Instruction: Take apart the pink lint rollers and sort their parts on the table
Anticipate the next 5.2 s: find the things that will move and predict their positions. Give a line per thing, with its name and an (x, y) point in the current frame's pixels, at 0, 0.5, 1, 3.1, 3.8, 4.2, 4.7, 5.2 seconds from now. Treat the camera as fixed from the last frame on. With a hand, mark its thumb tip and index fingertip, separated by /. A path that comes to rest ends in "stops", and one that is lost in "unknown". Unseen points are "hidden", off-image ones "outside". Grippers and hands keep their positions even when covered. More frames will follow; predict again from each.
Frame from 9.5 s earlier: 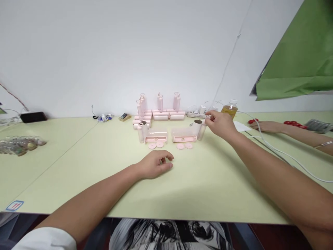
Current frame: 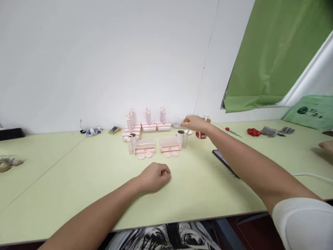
white lint roll: (181, 138) (180, 124) (147, 152) (163, 161) (158, 157) (157, 158) (159, 158) (161, 162)
pink round end disc: (175, 153) (175, 153) (175, 153) (175, 153) (175, 153) (168, 159) (174, 157) (168, 155)
left hand: (170, 178)/(170, 180) (166, 170)/(165, 173) (150, 146)/(151, 148) (169, 166)/(166, 161) (163, 160)/(160, 157) (163, 161)/(161, 157) (163, 164)/(161, 160) (166, 169)/(167, 161)
right hand: (180, 126)/(184, 125) (182, 125)/(180, 122) (164, 155)/(163, 155) unknown

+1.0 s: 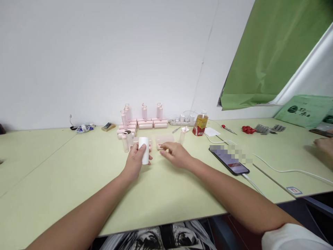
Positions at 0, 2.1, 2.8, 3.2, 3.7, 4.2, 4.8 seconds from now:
white lint roll: (144, 150) (161, 159) (156, 155) (155, 156) (157, 156) (159, 161) (160, 162)
left hand: (147, 143)/(148, 145) (166, 163)/(164, 158) (161, 158)/(158, 155) (160, 159)/(158, 154) (161, 162)/(159, 157) (164, 167)/(164, 159) (166, 170)/(166, 159)

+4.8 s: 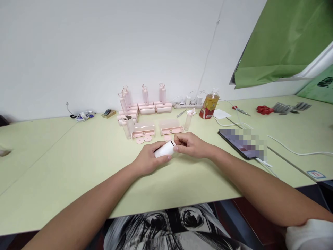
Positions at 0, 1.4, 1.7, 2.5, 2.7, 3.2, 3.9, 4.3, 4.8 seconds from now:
white lint roll: (164, 149) (154, 145) (156, 151) (156, 141) (157, 141) (157, 140) (159, 142) (156, 148) (148, 139)
pink roller frame: (172, 130) (172, 130) (172, 130) (172, 130) (172, 130) (172, 130) (172, 130) (172, 130) (168, 141)
left hand: (171, 157)/(171, 145) (160, 141)/(153, 129) (158, 139)/(149, 137) (151, 134)/(148, 136) (150, 134)/(149, 136) (150, 134)/(150, 136) (157, 138)/(159, 137) (162, 147)/(160, 133) (147, 131)/(146, 125)
right hand: (173, 149)/(181, 147) (171, 139)/(169, 132) (169, 146)/(170, 143) (174, 144)/(179, 144) (172, 140)/(177, 143) (168, 142)/(172, 143) (169, 148)/(167, 136) (179, 131)/(177, 124) (180, 138)/(178, 138)

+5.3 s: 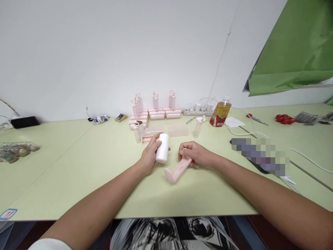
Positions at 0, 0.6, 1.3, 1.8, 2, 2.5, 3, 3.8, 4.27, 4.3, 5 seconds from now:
white lint roll: (162, 148) (168, 153) (174, 153) (172, 153) (173, 154) (171, 152) (168, 149) (164, 144) stops
pink roller frame: (178, 169) (177, 166) (181, 159) (182, 158) (185, 158) (188, 158) (179, 153) (174, 148) stops
pink handle cap with loop: (201, 120) (201, 120) (201, 120) (201, 120) (201, 120) (201, 120) (201, 120) (201, 120) (202, 120) (202, 120) (214, 114)
left hand: (162, 140)/(162, 133) (168, 147)/(170, 137) (168, 162)/(179, 144) (177, 157)/(178, 150) (177, 158)/(174, 155) (175, 159)/(173, 153) (174, 154)/(168, 152) (169, 144)/(167, 145) (165, 141)/(163, 149) stops
right hand: (180, 154)/(182, 157) (181, 144)/(182, 153) (181, 141)/(178, 151) (183, 149)/(184, 153) (182, 152)/(188, 155) (181, 154)/(188, 155) (177, 153)/(176, 141) (178, 145)/(174, 139) (200, 126)/(200, 124) (201, 125)/(200, 122) (204, 127)/(209, 114)

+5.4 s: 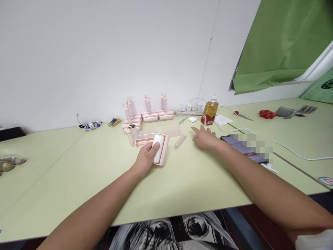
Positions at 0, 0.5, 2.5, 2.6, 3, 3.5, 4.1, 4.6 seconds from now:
white lint roll: (158, 149) (151, 145) (146, 143) (145, 142) (145, 142) (148, 145) (151, 148) (147, 143)
pink roller frame: (164, 150) (157, 145) (154, 143) (153, 142) (152, 141) (156, 144) (158, 148) (156, 143)
clear roller handle: (180, 142) (173, 148) (171, 141) (169, 139) (168, 138) (170, 144) (173, 144) (171, 142)
pink handle cap with loop: (201, 122) (197, 132) hidden hidden (185, 134) (185, 142) stops
left hand: (159, 143)/(158, 151) (148, 138)/(151, 141) (154, 140)/(152, 140) (153, 140)/(150, 139) (152, 139)/(150, 139) (156, 141)/(153, 141) (160, 144)/(156, 144) (145, 134)/(162, 139)
right hand: (192, 137)/(190, 127) (179, 149)/(173, 146) (184, 128)/(181, 127) (191, 130)/(193, 126) (184, 132)/(186, 131) (182, 140)/(179, 136) (186, 129)/(181, 136) (185, 127)/(178, 131)

